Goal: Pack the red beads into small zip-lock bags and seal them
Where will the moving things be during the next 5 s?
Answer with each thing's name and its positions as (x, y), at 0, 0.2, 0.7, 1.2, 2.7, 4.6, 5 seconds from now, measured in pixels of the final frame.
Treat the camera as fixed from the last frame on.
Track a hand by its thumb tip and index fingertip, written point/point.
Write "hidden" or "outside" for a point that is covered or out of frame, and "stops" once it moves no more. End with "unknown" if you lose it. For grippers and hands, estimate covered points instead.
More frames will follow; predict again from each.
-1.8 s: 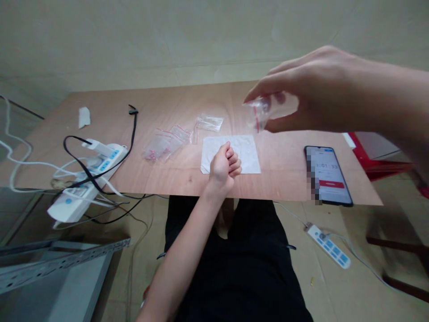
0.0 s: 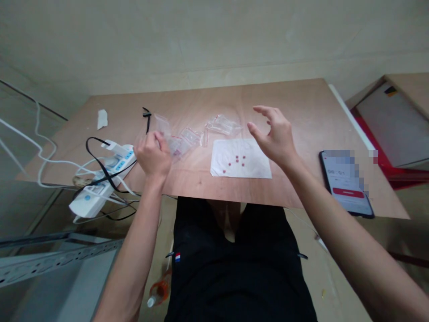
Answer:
small clear zip-lock bag: (161, 128) (226, 149) (260, 187) (259, 170) (254, 190) (268, 110) (282, 148)
left hand: (163, 135)/(168, 139) (206, 153)/(214, 160) (260, 194)/(261, 197) (276, 180)/(271, 185) (250, 174)/(245, 185) (224, 143)/(225, 156) (249, 139)/(245, 150)
right hand: (248, 125)/(248, 111) (241, 152)/(236, 142) (267, 209)/(262, 192) (265, 185)/(264, 179) (257, 185)/(246, 167) (268, 114)/(260, 103) (269, 156)/(269, 141)

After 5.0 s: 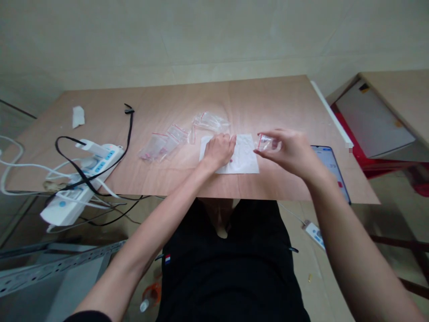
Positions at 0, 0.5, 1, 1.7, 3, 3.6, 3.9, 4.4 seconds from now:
small clear zip-lock bag: (267, 143) (238, 115) (210, 116) (219, 116) stops
small clear zip-lock bag: hidden hidden hidden (147, 146) (220, 172) (214, 168) (225, 181) (232, 182)
left hand: (236, 135)/(232, 146) (211, 136)/(211, 140) (162, 142)/(156, 140) (161, 140)/(163, 139) (231, 174)/(230, 180) (226, 180)/(229, 187) (225, 186)/(225, 197) (221, 180)/(216, 193)
right hand: (255, 151)/(255, 136) (231, 125)/(234, 113) (199, 120)/(214, 94) (204, 135)/(203, 137) (231, 184)/(218, 175) (228, 190)/(217, 193) (227, 191)/(235, 208) (243, 175)/(253, 195)

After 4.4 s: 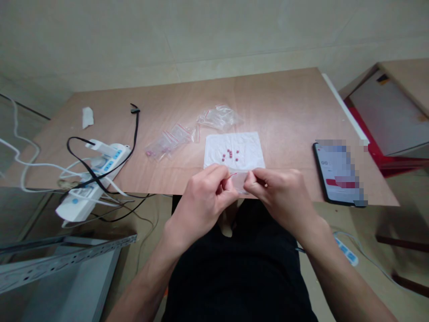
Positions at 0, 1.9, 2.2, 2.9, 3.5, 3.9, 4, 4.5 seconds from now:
small clear zip-lock bag: (238, 182) hidden (225, 114) (217, 114) (224, 116) stops
small clear zip-lock bag: hidden hidden hidden (155, 149) (161, 148) (161, 148) (160, 148) (189, 154)

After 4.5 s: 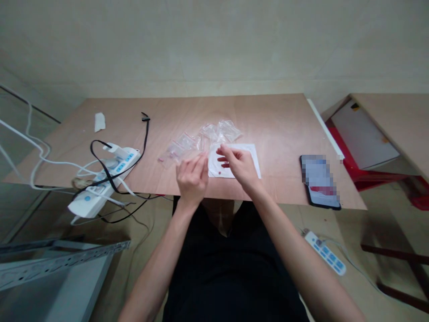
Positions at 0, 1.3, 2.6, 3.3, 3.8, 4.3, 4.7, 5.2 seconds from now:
small clear zip-lock bag: (200, 159) (235, 157) (248, 163) (252, 142) (254, 130) (234, 122) (241, 121) (241, 121)
left hand: (204, 162)/(205, 154) (242, 165)/(239, 171) (237, 165)/(229, 175) (238, 152)/(239, 153) (234, 144)/(237, 155) (236, 147)/(235, 152) (195, 138)/(201, 144) (171, 152)/(171, 154)
right hand: (221, 145)/(216, 158) (236, 169)/(228, 169) (237, 180)/(237, 162) (214, 155)/(215, 154) (243, 142)/(244, 127) (229, 125)/(239, 112) (247, 135)/(248, 128) (238, 173)/(233, 168)

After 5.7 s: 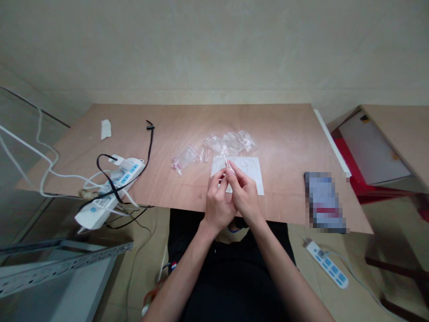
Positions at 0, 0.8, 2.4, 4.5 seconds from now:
small clear zip-lock bag: (227, 167) (237, 174) (242, 183) hidden
left hand: (232, 185)/(232, 171) (242, 180)/(242, 182) (233, 179)/(229, 189) (233, 158)/(235, 169)
right hand: (228, 170)/(223, 162) (238, 178)/(235, 173) (232, 202)/(236, 170) unknown

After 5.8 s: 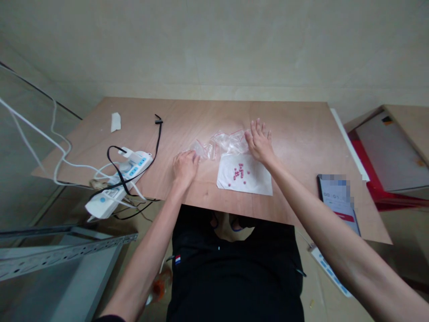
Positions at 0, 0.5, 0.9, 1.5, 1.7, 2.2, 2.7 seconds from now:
small clear zip-lock bag: (193, 154) (221, 167) (233, 184) (245, 192) (246, 196) (248, 188) (251, 203)
left hand: (198, 156)/(197, 155) (224, 181)/(225, 168) (235, 191)/(235, 191) (244, 190)/(246, 194) (245, 193)/(245, 199) (250, 191)/(246, 205) (241, 196)/(232, 209)
right hand: (245, 133)/(250, 121) (227, 167)/(219, 169) (236, 197)/(230, 177) (245, 198)/(239, 190) (247, 197)/(238, 202) (248, 198)/(238, 198) (256, 201)/(245, 180)

